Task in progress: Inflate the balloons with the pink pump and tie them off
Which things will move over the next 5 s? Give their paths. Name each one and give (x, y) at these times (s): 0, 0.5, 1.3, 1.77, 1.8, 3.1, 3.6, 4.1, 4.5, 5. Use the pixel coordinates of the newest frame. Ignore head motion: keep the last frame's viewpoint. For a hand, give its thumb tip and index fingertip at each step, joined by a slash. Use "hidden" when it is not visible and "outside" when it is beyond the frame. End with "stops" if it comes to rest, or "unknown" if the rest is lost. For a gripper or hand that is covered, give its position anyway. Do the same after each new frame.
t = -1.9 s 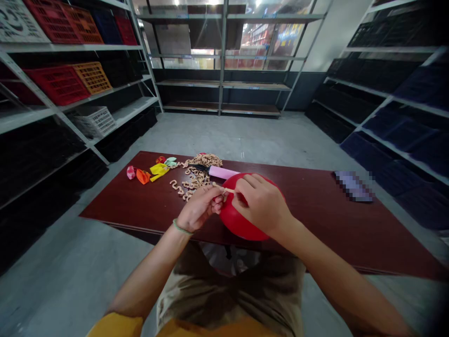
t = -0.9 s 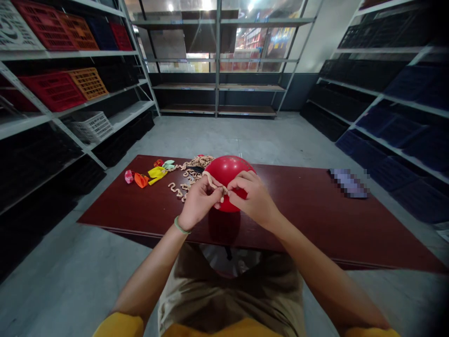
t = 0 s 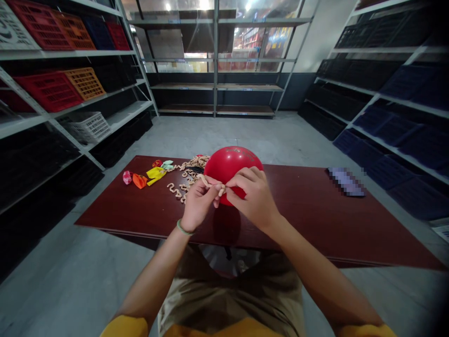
red printed balloon: (232, 169) (233, 173) (236, 148) (248, 153) (249, 152) hidden hidden hidden hidden hidden
yellow balloon: (156, 174) (156, 174) (156, 174) (156, 174) (156, 174) (156, 174) (156, 174) (154, 181) (175, 186) (193, 185)
beige wavy balloon tie: (216, 187) (214, 184) (208, 180) (227, 184) (228, 183) hidden hidden hidden hidden hidden
left hand: (220, 184)/(218, 187) (209, 174)/(207, 180) (202, 172)/(200, 178) (220, 175)/(219, 183) (221, 175)/(220, 182) (183, 170)/(185, 169) (138, 189)/(142, 187) (141, 185)/(148, 188) (175, 181)/(184, 181) (202, 182)/(205, 180)
right hand: (228, 186)/(228, 191) (228, 193)/(228, 198) (246, 183)/(270, 151) (270, 168)/(276, 153) (270, 168)/(276, 153) (205, 166)/(206, 165) (153, 184)/(149, 182) (157, 177)/(156, 178) (182, 186)/(177, 189) (219, 182)/(213, 180)

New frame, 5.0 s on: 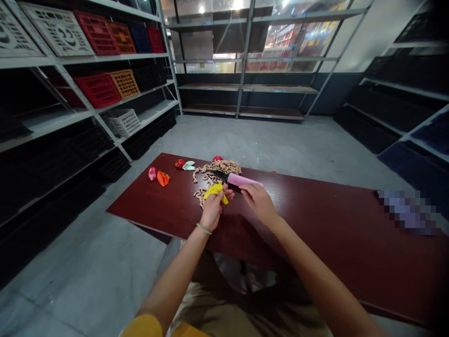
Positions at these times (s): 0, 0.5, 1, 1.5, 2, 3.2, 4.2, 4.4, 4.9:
yellow balloon: (215, 191) (212, 189) (222, 187) (225, 193) (232, 194) (210, 175) (205, 178) (199, 175) (192, 175)
pink hand pump: (239, 181) (241, 184) (276, 229) (277, 237) (263, 234) (249, 230) (242, 229) (244, 237) (247, 242)
left hand: (226, 190)/(228, 187) (224, 192)/(221, 183) (232, 188)/(229, 179) (242, 193)/(235, 184) (237, 194)/(243, 200) (219, 185)/(223, 192) (217, 189)/(221, 195) (210, 185)/(213, 191) (208, 186)/(211, 192)
right hand: (244, 192)/(237, 188) (250, 196)/(249, 184) (284, 246)/(280, 220) (286, 254)/(282, 230) (269, 250)/(273, 227) (259, 246)/(260, 223) (249, 245)/(252, 220) (254, 257)/(255, 231) (255, 259)/(256, 232)

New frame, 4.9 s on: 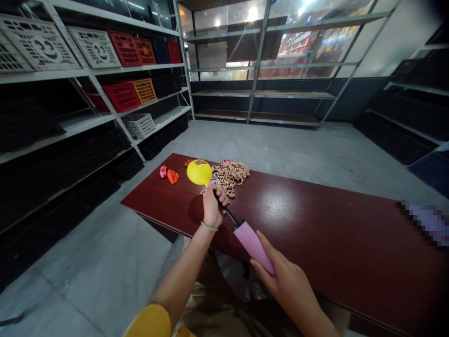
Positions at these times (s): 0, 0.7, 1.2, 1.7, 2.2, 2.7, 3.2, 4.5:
yellow balloon: (199, 172) (189, 173) (206, 173) (200, 168) (191, 162) (211, 156) (216, 164) (218, 162)
pink hand pump: (249, 241) (258, 249) (248, 234) (254, 208) (253, 199) (246, 202) (257, 228) (249, 225)
left hand: (214, 183)/(216, 189) (202, 179)/(203, 184) (219, 184)/(221, 190) (220, 175)/(223, 180) (210, 169)/(212, 174) (224, 171)/(227, 178) stops
right hand: (257, 258)/(259, 231) (267, 270)/(267, 240) (257, 255)/(260, 228) (265, 220)/(266, 203) (264, 209)/(264, 195) (254, 214)/(255, 196) (265, 246)/(268, 222) (254, 243)/(260, 222)

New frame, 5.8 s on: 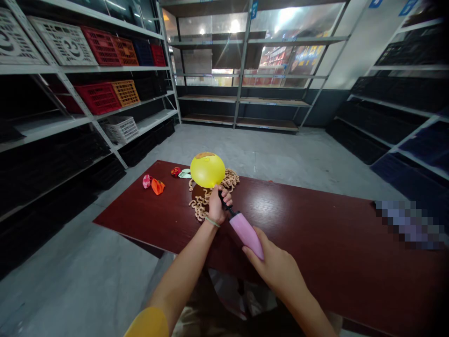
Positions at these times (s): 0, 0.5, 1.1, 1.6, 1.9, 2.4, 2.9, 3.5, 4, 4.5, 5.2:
yellow balloon: (208, 170) (198, 171) (179, 178) (167, 179) (174, 177) (185, 173) (169, 182) (173, 172) (171, 180) (186, 174) (147, 169)
pink hand pump: (243, 230) (254, 245) (244, 207) (254, 204) (259, 204) (248, 206) (254, 206) (251, 208) (248, 210) (246, 208) (240, 191)
left hand: (218, 183)/(221, 189) (209, 180)/(212, 185) (203, 182)/(208, 187) (200, 183)/(203, 187) unknown
right hand: (249, 246)/(252, 229) (268, 268)/(269, 243) (258, 218)/(257, 206) (269, 210)/(266, 199) (273, 209)/(272, 198) (261, 214)/(257, 201) (267, 213)/(266, 201) (264, 214)/(261, 203) (260, 217)/(259, 206) (254, 218)/(253, 201) (250, 200)/(249, 185)

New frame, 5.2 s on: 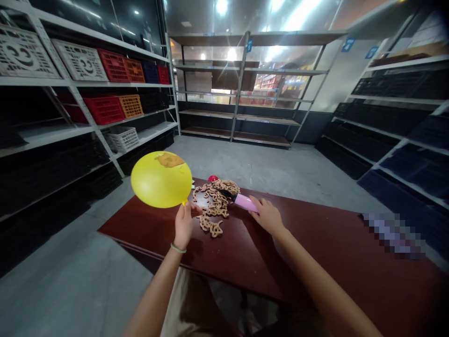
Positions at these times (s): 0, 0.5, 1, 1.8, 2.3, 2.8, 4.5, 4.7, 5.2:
yellow balloon: (161, 179) (224, 190) (272, 195) (287, 237) (285, 234) (275, 243) (218, 273) (220, 265) (230, 247)
beige wavy balloon tie: hidden hidden hidden hidden hidden hidden (208, 204) (209, 203) (226, 207)
left hand: (189, 202)/(193, 209) (209, 215)/(210, 225) (247, 227)/(242, 232) (253, 233)/(245, 245) (248, 229)/(242, 239) (248, 233)/(242, 212) (193, 228)/(195, 231) (194, 227)/(196, 229) (224, 212)/(224, 212)
right hand: (252, 210)/(251, 197) (257, 203)/(257, 187) (256, 228)/(242, 207) (253, 242)/(254, 234) (255, 231)/(253, 235) (251, 224)/(251, 229) (211, 203)/(212, 206) (211, 202)/(211, 205) (230, 205)/(229, 207)

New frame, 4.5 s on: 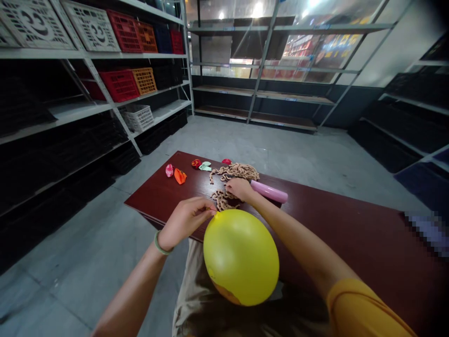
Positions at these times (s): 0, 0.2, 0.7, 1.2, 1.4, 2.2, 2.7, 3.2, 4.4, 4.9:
yellow balloon: (241, 256) (243, 249) (255, 234) (291, 260) (309, 266) (295, 193) (286, 201) (286, 204) (284, 216) (282, 222)
beige wavy balloon tie: (226, 187) (226, 186) (250, 192) (283, 202) (283, 203) (275, 197) (279, 203) (288, 204) (283, 208) (280, 210)
left hand: (215, 210)/(216, 213) (216, 209)/(217, 211) (249, 198)/(249, 197) (269, 202)/(268, 205) (273, 203)/(272, 207) (273, 197)/(275, 198) (272, 196)/(266, 198) (267, 195)/(263, 198) (281, 212)/(271, 213) (282, 212)/(271, 213)
right hand: (228, 186)/(230, 189) (229, 185)/(228, 188) (255, 190)/(252, 192) (295, 202)/(290, 195) (303, 203)/(296, 209) (280, 212)/(273, 208) (293, 214)/(287, 214) (316, 212)/(311, 214) (295, 204)/(285, 200) (290, 205)/(278, 202)

